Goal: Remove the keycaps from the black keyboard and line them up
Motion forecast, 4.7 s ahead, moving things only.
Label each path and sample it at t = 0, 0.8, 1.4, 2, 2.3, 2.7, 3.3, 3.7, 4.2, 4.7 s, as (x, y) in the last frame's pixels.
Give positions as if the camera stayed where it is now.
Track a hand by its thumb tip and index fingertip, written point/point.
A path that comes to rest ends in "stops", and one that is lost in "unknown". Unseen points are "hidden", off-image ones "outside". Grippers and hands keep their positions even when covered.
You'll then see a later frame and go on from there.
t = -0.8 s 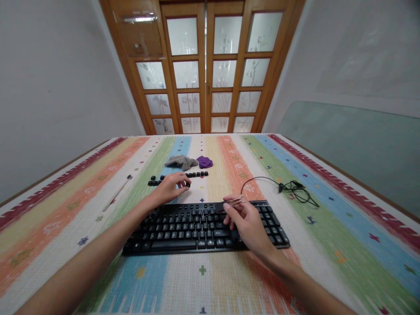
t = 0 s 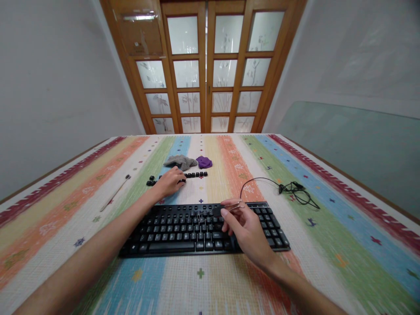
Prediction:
wire keycap puller with black handle: (219, 211) (223, 203) (212, 207) (197, 205) (186, 209) (191, 194) (206, 189) (210, 207) (214, 213) (218, 214)
black keycap: hidden hidden hidden hidden hidden hidden (189, 213) (196, 226) (200, 226) (201, 230)
left hand: (184, 183)/(186, 184) (182, 183)/(183, 182) (188, 209)/(190, 213) (186, 217)/(191, 219) (185, 220)/(188, 222) (187, 219)/(191, 218) (187, 217)/(188, 216) (204, 231)/(197, 228) (202, 231)/(200, 227) (204, 235)/(201, 228)
right hand: (223, 210)/(221, 208) (229, 202)/(228, 199) (210, 208)/(211, 206) (193, 208)/(196, 210) (183, 215)/(179, 212) (186, 200)/(189, 201) (200, 190)/(204, 191) (207, 212)/(207, 208) (210, 220)/(208, 216) (216, 218)/(214, 215)

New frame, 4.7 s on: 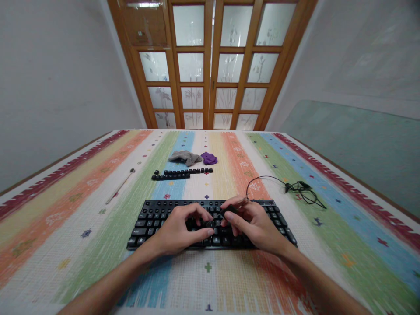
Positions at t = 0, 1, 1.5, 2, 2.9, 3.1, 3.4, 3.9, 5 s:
black keycap: (209, 225) (216, 239) (216, 240) (211, 231) (212, 237) (212, 235) (212, 234) (213, 231) (213, 222)
left hand: (213, 231)/(209, 224) (213, 250)/(218, 238) (211, 244)/(218, 241) (216, 242)/(213, 216) (215, 249)/(208, 232) (213, 242)/(208, 231) (213, 239)/(212, 231) (211, 234)/(211, 228) (209, 227)/(218, 215)
right hand: (226, 214)/(222, 211) (225, 221)/(222, 219) (224, 217)/(221, 216) (224, 207)/(223, 210) (227, 213)/(222, 215) (229, 211)/(223, 212) (229, 211)/(224, 212) (229, 208)/(224, 210) (233, 204)/(228, 205)

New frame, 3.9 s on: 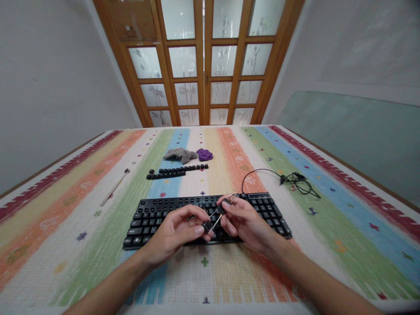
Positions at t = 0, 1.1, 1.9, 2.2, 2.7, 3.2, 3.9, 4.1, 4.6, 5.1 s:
black keycap: (207, 227) (207, 218) (191, 197) (187, 188) (189, 184) (189, 184) (187, 173) stops
left hand: (205, 230)/(205, 224) (203, 223)/(211, 211) (192, 202)/(195, 196) (191, 191)/(187, 191) (193, 188)/(185, 188) (189, 187)/(189, 185) (187, 176)/(188, 174) stops
right hand: (223, 203)/(218, 205) (226, 199)/(222, 200) (226, 196)/(223, 201) (226, 196)/(223, 201) (226, 197)/(223, 202) (224, 199)/(222, 203) (223, 200)/(220, 204) (223, 200)/(220, 204) (222, 200)/(220, 202) (224, 198)/(223, 197)

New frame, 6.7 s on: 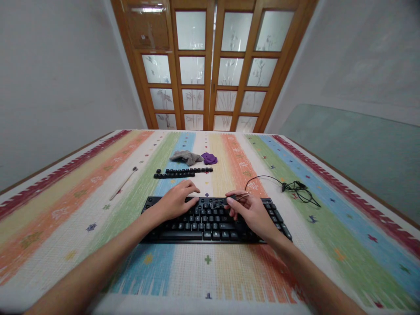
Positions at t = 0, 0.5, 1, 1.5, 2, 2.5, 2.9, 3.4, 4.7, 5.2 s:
wire keycap puller with black handle: (228, 200) (220, 196) (202, 199) (211, 184) (217, 190) (225, 197) (227, 199) (234, 193) stops
black keycap: hidden hidden hidden hidden (203, 205) (211, 210) (214, 204) (198, 174) stops
left hand: (197, 198)/(199, 196) (198, 210)/(203, 209) (198, 211)/(203, 209) (198, 211)/(205, 208) (205, 213)/(207, 196) (210, 216)/(211, 209) (209, 209)/(215, 207) (198, 176)/(199, 175) stops
right hand: (226, 199)/(226, 197) (212, 198)/(216, 198) (197, 205)/(203, 207) (204, 187)/(208, 192) (212, 193)/(211, 193) (225, 199)/(222, 198) (222, 201)/(221, 205) (228, 194)/(226, 194) stops

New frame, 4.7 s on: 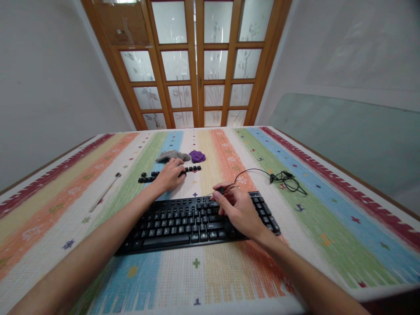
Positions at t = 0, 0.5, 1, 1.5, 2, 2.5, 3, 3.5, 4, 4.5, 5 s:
wire keycap puller with black handle: (220, 191) (220, 190) (219, 190) (219, 191) (215, 197) (210, 192) (208, 194) (208, 194) (205, 190) (204, 185) (210, 188)
left hand: (183, 174)/(184, 175) (183, 176)/(185, 175) (185, 176)/(186, 174) (182, 176)/(182, 176) (187, 187)/(188, 186) (189, 206)/(195, 207) (191, 210)/(196, 206) (192, 211)/(197, 206) (192, 211)/(196, 205) (191, 211)/(196, 206) (195, 209)/(196, 201)
right hand: (214, 193)/(213, 192) (214, 193)/(213, 193) (214, 194)/(213, 193) (213, 194)/(212, 193) (208, 200)/(209, 201) (201, 197)/(205, 196) (201, 199)/(203, 197) (201, 201)/(202, 199) (198, 195)/(200, 198) (197, 191)/(200, 196) (202, 191)/(203, 192)

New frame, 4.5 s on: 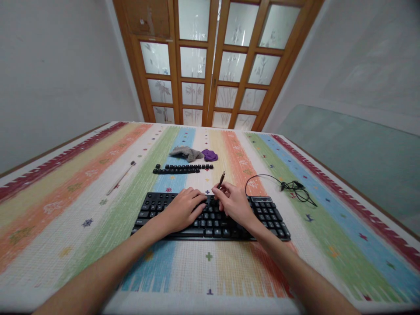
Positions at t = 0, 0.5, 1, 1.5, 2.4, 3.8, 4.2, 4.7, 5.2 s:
wire keycap puller with black handle: (220, 183) (227, 187) (231, 188) (236, 187) (234, 189) (225, 189) (226, 184) (230, 187) (239, 183)
black keycap: (212, 201) (212, 198) (216, 193) (202, 170) (201, 169) (205, 170) (205, 170) (205, 170) hidden
black keycap: hidden hidden hidden hidden hidden (217, 202) (219, 201) (217, 197) (207, 169)
left hand: (205, 206)/(208, 203) (210, 205)/(211, 198) (215, 197)/(213, 196) (201, 173)/(201, 172) (200, 171)/(200, 171) (212, 209)/(213, 206) (213, 207)/(216, 200) (217, 201)/(215, 200) (207, 172)/(206, 172)
right hand: (213, 188)/(214, 193) (220, 189)/(219, 190) (225, 191)/(224, 191) (229, 190)/(228, 191) (228, 192)/(227, 193) (217, 194)/(218, 197) (221, 186)/(220, 191) (225, 191)/(223, 191) (232, 186)/(232, 187)

